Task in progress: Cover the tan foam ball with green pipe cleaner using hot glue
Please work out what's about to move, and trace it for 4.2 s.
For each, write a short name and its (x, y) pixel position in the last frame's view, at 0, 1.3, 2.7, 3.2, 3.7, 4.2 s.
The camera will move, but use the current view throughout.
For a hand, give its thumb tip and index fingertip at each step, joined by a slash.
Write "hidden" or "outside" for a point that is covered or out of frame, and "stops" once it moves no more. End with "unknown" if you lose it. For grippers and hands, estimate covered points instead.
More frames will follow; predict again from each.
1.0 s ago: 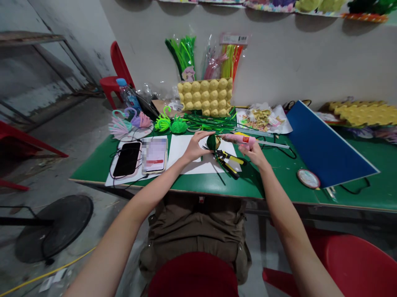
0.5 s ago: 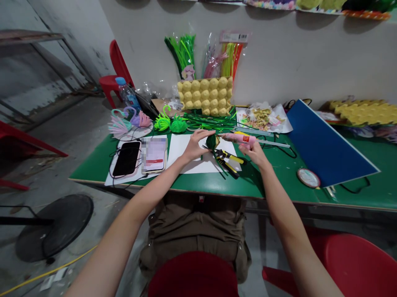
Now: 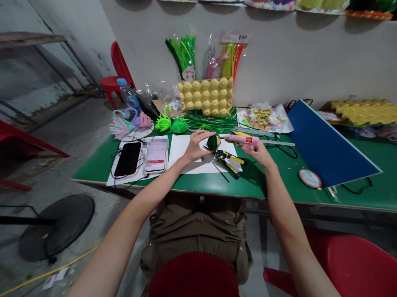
pink hot glue gun: (245, 140) (258, 153) stops
dark green pipe cleaner: (220, 170) (228, 132) (225, 135) stops
left hand: (213, 152)/(215, 134) (212, 144)/(208, 132) (217, 158)/(220, 145) stops
right hand: (238, 147)/(234, 142) (220, 134)/(223, 141) (218, 139)/(223, 142) stops

